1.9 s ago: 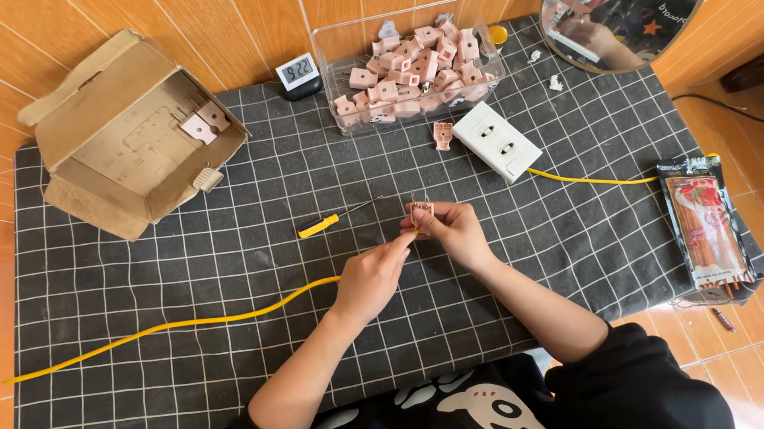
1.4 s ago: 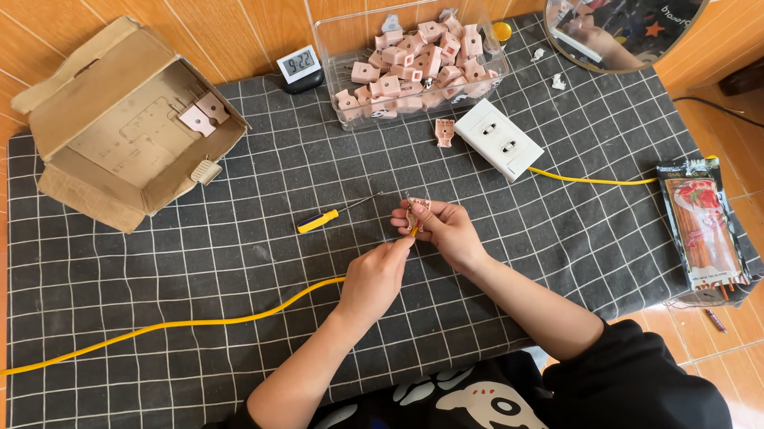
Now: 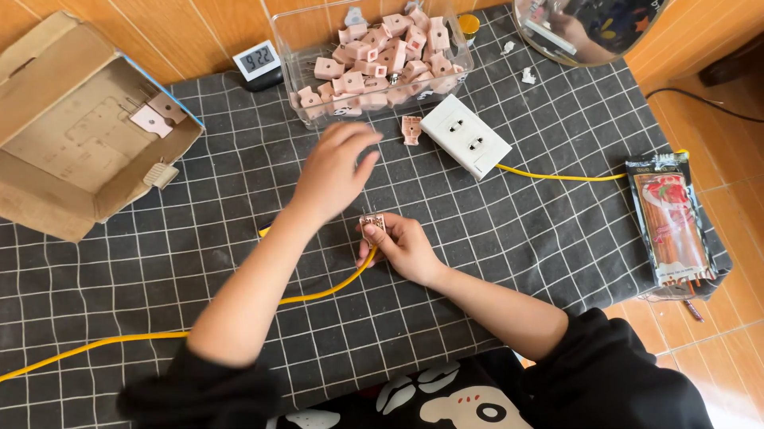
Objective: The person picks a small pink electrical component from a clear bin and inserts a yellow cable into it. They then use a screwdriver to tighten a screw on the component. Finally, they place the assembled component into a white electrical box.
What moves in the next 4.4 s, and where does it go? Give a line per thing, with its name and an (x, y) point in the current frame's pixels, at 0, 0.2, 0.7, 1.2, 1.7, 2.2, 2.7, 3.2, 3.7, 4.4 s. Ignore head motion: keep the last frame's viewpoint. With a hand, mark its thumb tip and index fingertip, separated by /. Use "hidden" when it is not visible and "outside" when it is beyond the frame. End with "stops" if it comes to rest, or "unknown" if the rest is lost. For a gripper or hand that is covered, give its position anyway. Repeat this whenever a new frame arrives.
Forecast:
pink plug body with metal prongs: (372, 225) (379, 237) (379, 223) (377, 214) (383, 206) (382, 208) (382, 214) (380, 216) (380, 210) (372, 215)
pink plug cover: (411, 130) (414, 132) (351, 207) (333, 202) (362, 215) (362, 217) (376, 216) (374, 216) (373, 209) (370, 217)
long yellow cable: (179, 335) (161, 336) (200, 324) (177, 326) (182, 316) (185, 317) (180, 321) (179, 320) (180, 321) (174, 318)
left hand: (375, 155)/(381, 141) (410, 157)/(415, 123) (363, 223)/(346, 204) (345, 219)/(343, 197) (370, 234)/(361, 221) (363, 237)/(364, 205) (372, 237)/(376, 212) (370, 235)/(375, 215) (368, 234)/(376, 215) (366, 224)/(354, 190)
right hand: (365, 225)/(359, 237) (370, 240)/(362, 242) (371, 224)/(361, 227) (372, 213)/(361, 219) (371, 199)/(364, 214) (371, 200)/(363, 215) (368, 211)/(360, 220) (372, 216)/(362, 219) (375, 220)/(362, 219) (365, 222)/(360, 222)

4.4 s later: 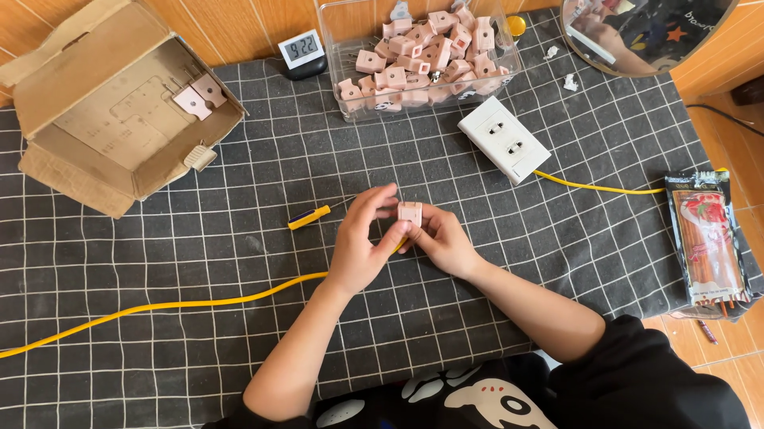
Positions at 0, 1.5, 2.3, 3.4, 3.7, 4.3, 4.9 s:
pink plug body with metal prongs: (409, 214) (386, 278) (393, 254) (406, 217) (407, 217) (405, 220) (402, 222)
pink plug cover: (408, 216) (386, 280) (392, 256) (405, 219) (405, 219) (402, 220) (401, 223)
long yellow cable: (212, 303) (204, 323) (203, 322) (204, 312) (203, 311) (206, 304) (206, 306)
left hand: (405, 223)/(396, 188) (403, 227)/(409, 225) (382, 223)/(388, 218) (372, 224)/(368, 219) (371, 220)/(369, 218) (398, 229)/(402, 222) (408, 233)/(401, 213)
right hand: (401, 221)/(394, 220) (384, 293)/(373, 271) (383, 270)/(376, 250) (396, 224)/(392, 230) (397, 224)/(391, 225) (391, 234)/(389, 224) (397, 240)/(407, 183)

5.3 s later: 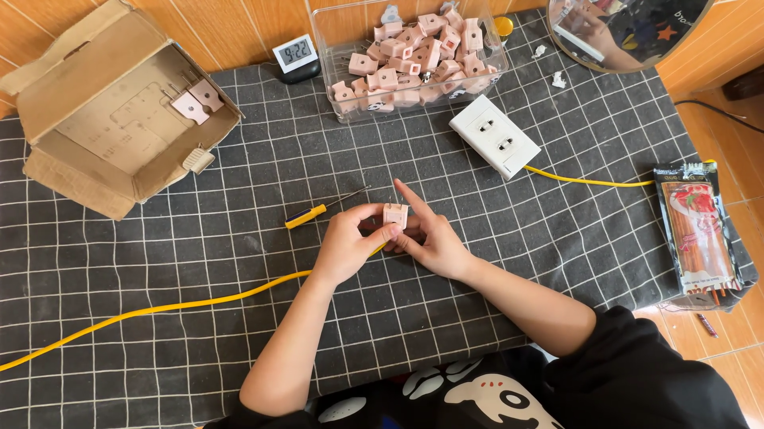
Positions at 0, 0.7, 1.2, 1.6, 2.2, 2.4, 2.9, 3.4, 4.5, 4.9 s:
pink plug body with metal prongs: (395, 217) (354, 192) (367, 198) (403, 219) (395, 210) (399, 213) (429, 179) (425, 177) (421, 177) (418, 179)
pink plug cover: (394, 218) (354, 193) (367, 199) (401, 221) (395, 211) (397, 214) (428, 181) (424, 178) (418, 179) (415, 180)
long yellow cable: (209, 302) (191, 300) (193, 295) (206, 306) (204, 305) (204, 305) (218, 291) (218, 289) (214, 283) (212, 283)
yellow and blue screwdriver: (318, 210) (318, 210) (318, 210) (318, 210) (318, 210) (318, 210) (315, 209) (359, 203) stops
left hand: (403, 226)/(397, 211) (358, 192)/(352, 179) (374, 200)/(365, 184) (404, 223)/(399, 205) (398, 213)/(391, 199) (402, 218)/(396, 202) (309, 224)/(311, 195) (364, 208)/(365, 196) (383, 219)/(369, 195) (374, 211)/(366, 188)
right hand: (391, 236)/(397, 180) (388, 246)/(377, 218) (395, 227)/(399, 225) (402, 213)/(400, 218) (397, 229)/(398, 214) (395, 233)/(402, 217) (418, 189)/(428, 185) (417, 187)/(423, 184) (412, 195)/(424, 184) (411, 195)/(422, 184)

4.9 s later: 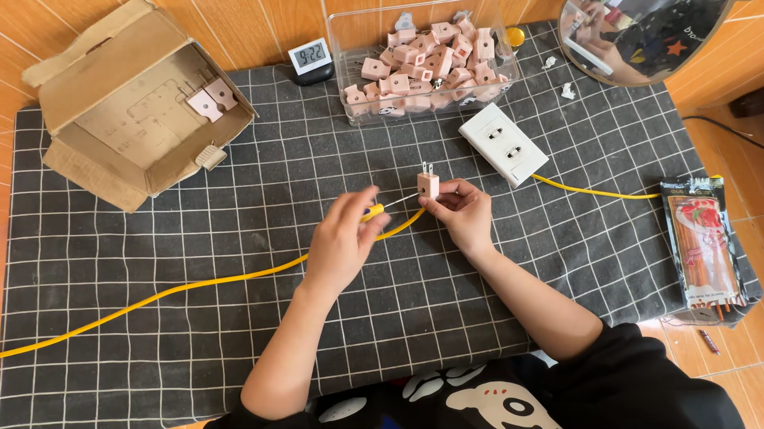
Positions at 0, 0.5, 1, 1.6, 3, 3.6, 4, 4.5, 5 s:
left hand: (385, 215)/(378, 192) (370, 208)/(368, 207) (373, 211)/(371, 205) (375, 214)/(386, 214) (376, 214)/(388, 211) (382, 213)/(375, 195) (380, 212)/(381, 202) (376, 210)/(370, 192) (372, 213)/(371, 198)

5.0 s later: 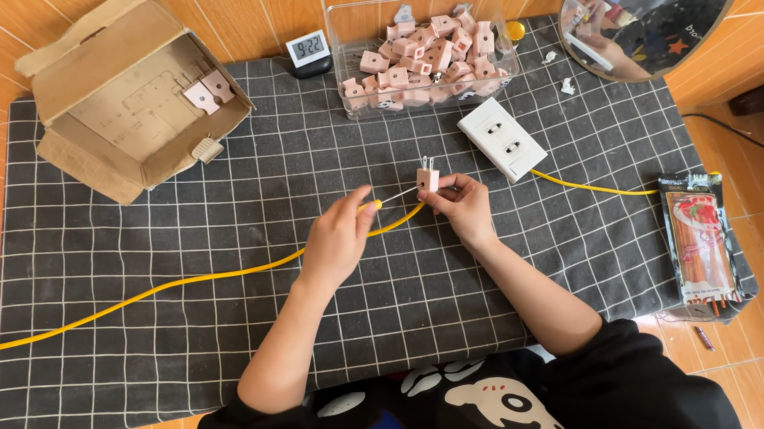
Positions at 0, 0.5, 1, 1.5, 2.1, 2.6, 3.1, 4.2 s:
pink plug body with metal prongs: (427, 180) (433, 174) (435, 176) (432, 186) (427, 188) (425, 191) (423, 226) (393, 207)
pink plug cover: (425, 181) (431, 175) (433, 177) (429, 187) (423, 190) (423, 192) (423, 229) (393, 209)
long yellow cable: (218, 275) (219, 271) (224, 276) (224, 288) (223, 283) (222, 284) (198, 256) (210, 285)
yellow and blue screwdriver: (374, 205) (370, 196) (362, 200) (369, 215) (330, 190) (303, 189) stops
white socket box with yellow cord: (503, 139) (503, 139) (503, 139) (503, 139) (503, 139) (503, 139) (503, 139) (414, 215)
left hand: (371, 207)/(370, 192) (364, 203)/(373, 191) (369, 203)/(365, 192) (369, 206)/(365, 221) (327, 197)/(326, 200) (443, 281)/(449, 270) (418, 235)/(411, 199) (395, 217)/(388, 199)
right hand: (417, 193)/(430, 187) (423, 185)/(431, 179) (428, 185)/(430, 180) (423, 198)/(428, 187) (416, 199)/(427, 189) (427, 197)/(421, 170) (422, 211)/(417, 223) (410, 245)/(406, 193)

